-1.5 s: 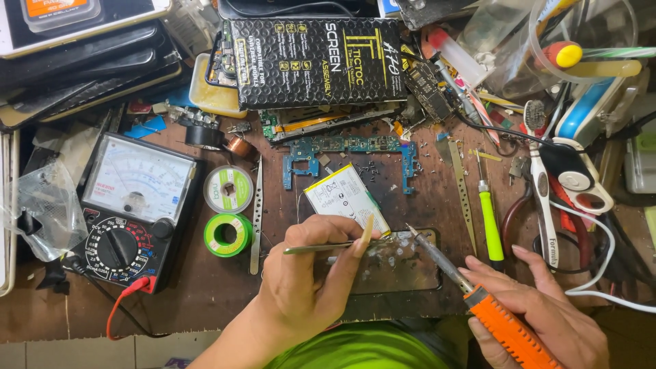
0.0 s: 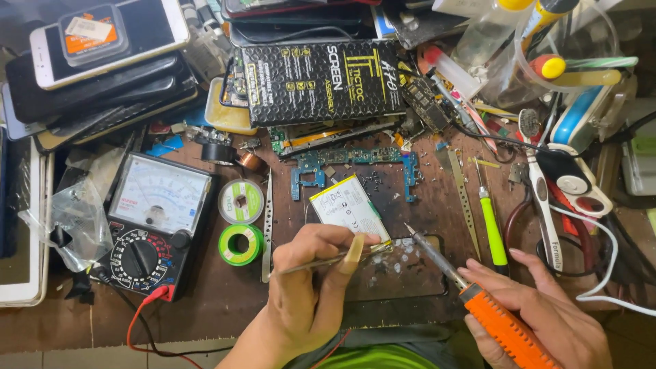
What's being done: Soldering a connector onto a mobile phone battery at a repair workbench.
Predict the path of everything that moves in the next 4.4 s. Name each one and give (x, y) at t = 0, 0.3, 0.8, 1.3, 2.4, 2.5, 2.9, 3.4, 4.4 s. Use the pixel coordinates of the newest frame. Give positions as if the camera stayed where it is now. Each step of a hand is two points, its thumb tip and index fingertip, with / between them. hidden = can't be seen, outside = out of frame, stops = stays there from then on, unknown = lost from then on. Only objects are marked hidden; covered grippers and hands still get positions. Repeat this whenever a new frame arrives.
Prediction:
orange-handled soldering iron: (476, 297) (478, 290) (481, 281) (483, 282) (476, 282) (474, 286) (469, 301) (467, 299) (463, 300)
metal tweezers: (326, 261) (265, 300) (319, 288) (349, 282) (370, 281) stops
left hand: (344, 255)/(331, 257) (295, 274)/(304, 249) (284, 290)/(308, 266) (342, 288)/(345, 272) (287, 222)/(293, 207) (308, 230)/(315, 230) (356, 251)/(362, 252) (368, 249)/(365, 252) (369, 245)/(364, 249)
right hand: (468, 302)/(472, 300) (475, 298)/(483, 293) (493, 318)/(477, 276) (507, 319)/(488, 286) (477, 293)/(482, 281) (476, 300)/(481, 290) (471, 314)/(472, 307) (467, 303)/(480, 320) (465, 310)/(476, 320)

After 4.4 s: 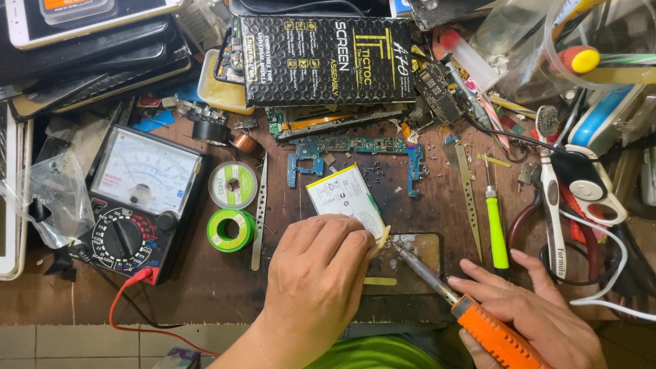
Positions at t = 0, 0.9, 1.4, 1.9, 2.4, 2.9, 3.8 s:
right hand: (464, 317)/(476, 329) (471, 328)/(477, 329) (462, 320)/(472, 327) (465, 323)/(462, 324) (464, 321)/(459, 322) (471, 323)/(458, 325) (473, 321)/(458, 324)

